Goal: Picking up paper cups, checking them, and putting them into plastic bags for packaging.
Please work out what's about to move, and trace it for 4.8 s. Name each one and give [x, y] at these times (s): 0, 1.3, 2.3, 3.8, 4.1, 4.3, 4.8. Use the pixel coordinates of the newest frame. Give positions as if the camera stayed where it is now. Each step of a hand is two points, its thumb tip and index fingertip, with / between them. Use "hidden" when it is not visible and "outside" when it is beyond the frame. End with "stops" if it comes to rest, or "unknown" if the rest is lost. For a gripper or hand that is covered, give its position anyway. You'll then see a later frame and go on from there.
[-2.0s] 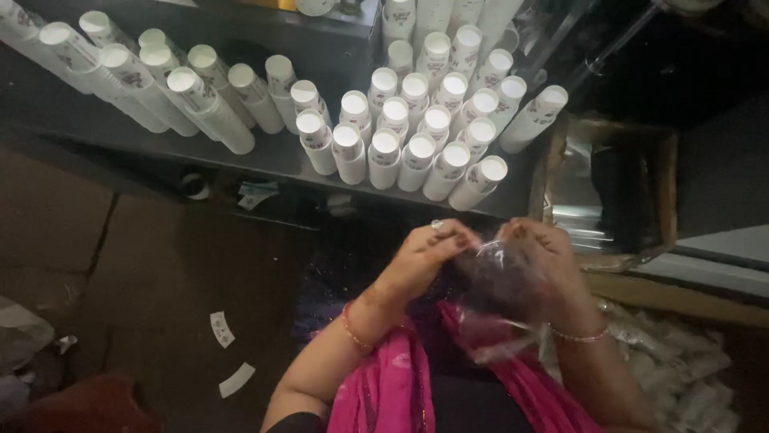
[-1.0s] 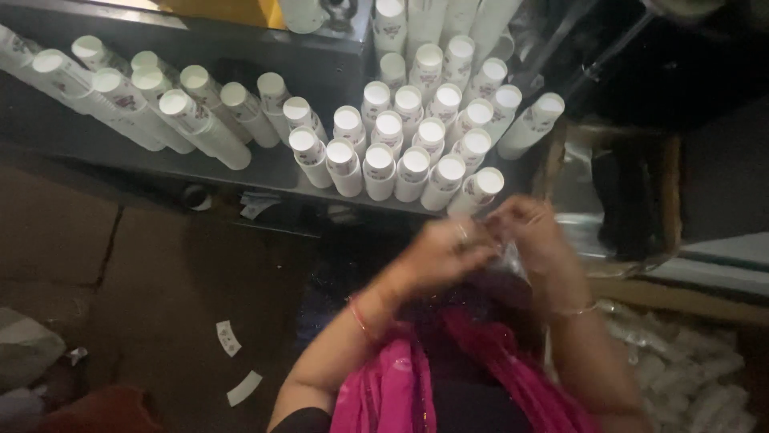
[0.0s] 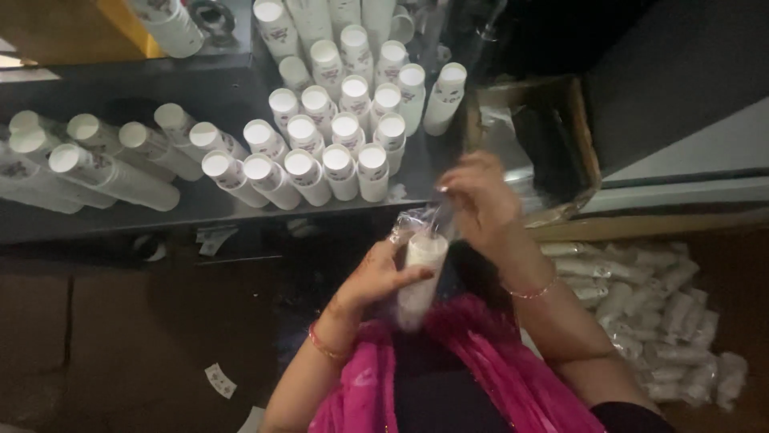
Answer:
stack of white paper cups: [445, 99] [445, 99] [445, 99] [445, 99] [445, 99] [445, 99] [411, 205]
clear plastic bag: hidden [502, 144] [498, 188] [428, 278] [436, 281] [445, 228] [417, 226]
left hand: [424, 264]/[429, 241] [446, 233]/[443, 231] [479, 187]/[474, 166] [408, 254]/[412, 254] [430, 269]/[421, 269] [412, 224]/[415, 216] [391, 203]/[392, 196]
right hand: [434, 206]/[441, 194] [503, 172]/[495, 167] [512, 180]/[518, 177] [441, 242]/[437, 248] [421, 235]/[425, 236] [427, 183]/[434, 193] [423, 182]/[424, 179]

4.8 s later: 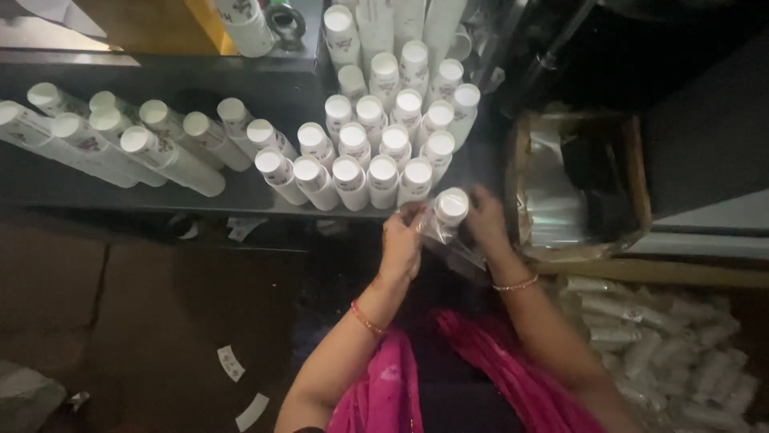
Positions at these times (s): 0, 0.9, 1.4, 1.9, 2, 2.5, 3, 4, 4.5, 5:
stack of white paper cups: [446, 219] [452, 269] [466, 318] hidden hidden hidden hidden hidden hidden hidden
stack of white paper cups: [436, 154] [436, 154] [436, 154] [436, 154] [436, 154] [436, 154] [441, 164] [448, 198] [448, 198] [450, 252]
clear plastic bag: [449, 241] [450, 273] [462, 312] hidden hidden hidden hidden hidden hidden hidden
clear plastic bag: hidden hidden hidden hidden [539, 165] [521, 237] [444, 280] [488, 295] [483, 246] [447, 261]
left hand: [427, 215]/[428, 208] [425, 233]/[427, 225] [469, 288]/[465, 262] [465, 264]/[463, 265] [458, 260]/[458, 260] [480, 226]/[481, 223] [449, 248]/[439, 257] [440, 255]/[449, 255] [450, 249]/[454, 239] [422, 241]/[421, 227]
right hand: [461, 199]/[462, 195] [453, 213]/[457, 211] [471, 260]/[478, 253] [550, 195]/[549, 199] [526, 193]/[533, 192] [544, 225]/[545, 223] [448, 167]/[459, 148] [485, 240]/[475, 252] [475, 202]/[479, 206] [454, 212]/[454, 208]

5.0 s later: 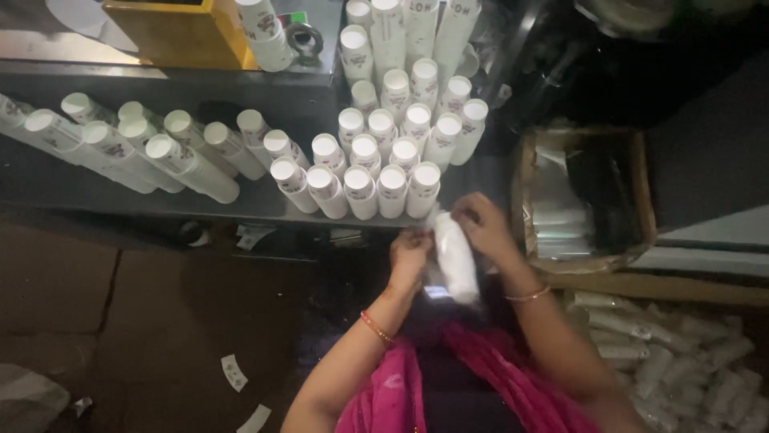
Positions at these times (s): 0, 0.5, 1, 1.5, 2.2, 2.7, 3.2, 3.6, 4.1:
stack of white paper cups: [454, 256] [472, 317] hidden hidden hidden hidden hidden hidden hidden
stack of white paper cups: [469, 130] [469, 130] [469, 130] [469, 130] [469, 130] [469, 130] [453, 200] [445, 203] [445, 203]
clear plastic bag: [452, 265] [470, 312] hidden hidden hidden hidden hidden hidden hidden
clear plastic bag: hidden hidden hidden [536, 191] [468, 266] [433, 300] [456, 320] [469, 301] [480, 306]
left hand: [427, 245]/[426, 231] [475, 283]/[477, 259] [478, 263]/[474, 261] [462, 245]/[467, 246] [401, 213]/[402, 220] [443, 245]/[444, 255] [457, 296]/[462, 290] [465, 270]/[480, 255] [464, 278]/[458, 281]
right hand: [458, 217]/[459, 212] [501, 227]/[504, 220] [562, 219]/[555, 218] [549, 196]/[545, 189] [508, 261]/[516, 260] [489, 219]/[481, 202] [464, 202]/[477, 185] [455, 281]/[445, 261] [466, 263]/[473, 265]

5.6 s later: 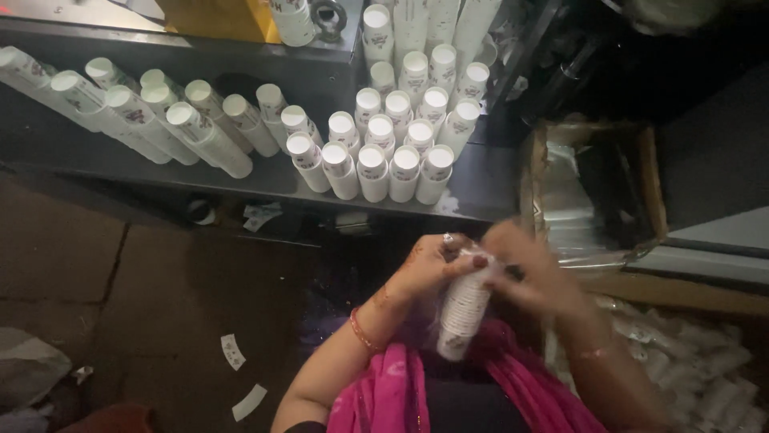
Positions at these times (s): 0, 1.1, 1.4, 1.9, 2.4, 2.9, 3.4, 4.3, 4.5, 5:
stack of white paper cups: [458, 127] [458, 127] [458, 127] [462, 191] [463, 195] [463, 195] [463, 195] [459, 287] [461, 320] hidden
clear plastic bag: hidden [461, 264] [466, 271] [459, 300] [467, 297] [507, 313] [567, 187] [459, 281] [457, 320] hidden
left hand: [484, 267]/[483, 259] [441, 203]/[459, 216] [456, 245]/[452, 241] [450, 290]/[454, 283] [468, 262]/[477, 239] [481, 280]/[473, 280] [441, 210]/[448, 204] [453, 274]/[461, 253] [466, 292]/[460, 281] [532, 293]/[528, 280]
right hand: [481, 278]/[484, 260] [483, 285]/[478, 285] [478, 260]/[468, 251] [466, 194]/[476, 174] [469, 269]/[460, 257] [468, 248]/[473, 246] [504, 171]/[488, 173] [490, 220]/[493, 217] [459, 311]/[468, 294] [570, 221]/[561, 203]

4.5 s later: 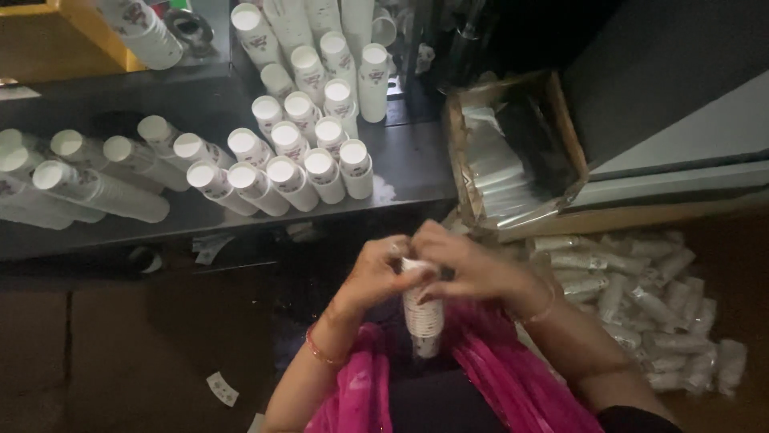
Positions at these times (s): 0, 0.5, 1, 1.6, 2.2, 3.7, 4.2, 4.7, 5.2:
stack of white paper cups: [356, 170] [356, 170] [356, 170] [356, 170] [356, 170] [419, 297] hidden hidden hidden
stack of white paper cups: [330, 136] [330, 136] [330, 136] [330, 136] [330, 136] [330, 136] [330, 136] [330, 136] [336, 151]
clear plastic bag: hidden [493, 181] [480, 199] [418, 254] [438, 247] [427, 285] hidden hidden hidden
left hand: [426, 274]/[420, 264] [497, 254]/[490, 242] [457, 243]/[461, 244] [386, 220]/[393, 222] [383, 227]/[397, 248] [427, 273]/[421, 246] [304, 194]/[302, 191] [298, 180]/[293, 183] [305, 199]/[302, 192]
right hand: [419, 299]/[424, 279] [512, 177]/[501, 161] [486, 169]/[486, 148] [453, 249]/[440, 257] [405, 235]/[417, 236] [429, 188]/[432, 190] [522, 244]/[527, 234] [330, 184]/[337, 163] [349, 153]/[350, 138]

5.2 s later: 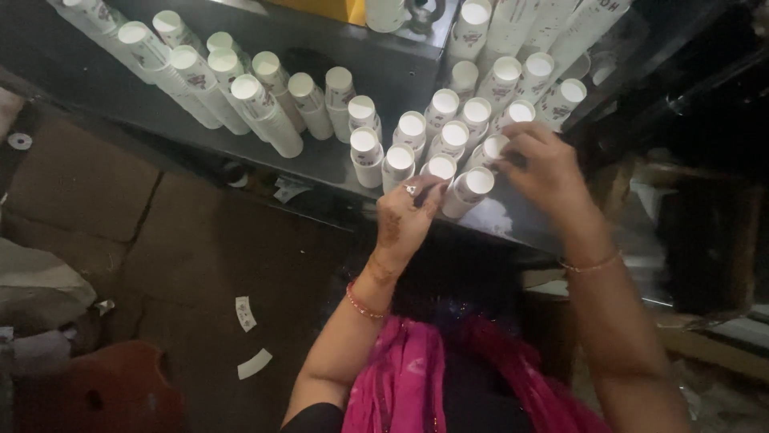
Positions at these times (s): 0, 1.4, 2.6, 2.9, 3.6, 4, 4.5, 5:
stack of white paper cups: [488, 154] [502, 193] [502, 193] [502, 193] [475, 269] [505, 303] hidden hidden
clear plastic bag: hidden [641, 217] [603, 308] [561, 317] [478, 274] [507, 300] hidden hidden
left hand: [441, 186]/[440, 179] [601, 275]/[601, 273] [524, 252]/[530, 257] [531, 291]/[522, 284] [462, 238]/[463, 233] [508, 241]/[519, 235] [532, 273]/[530, 270] [509, 253]/[503, 256]
right hand: [498, 161]/[507, 148] [672, 219]/[675, 217] [574, 278]/[555, 264] [522, 247]/[520, 254] [495, 215]/[502, 213] [519, 251]/[520, 244] [621, 319]/[619, 323] [607, 221]/[601, 218]

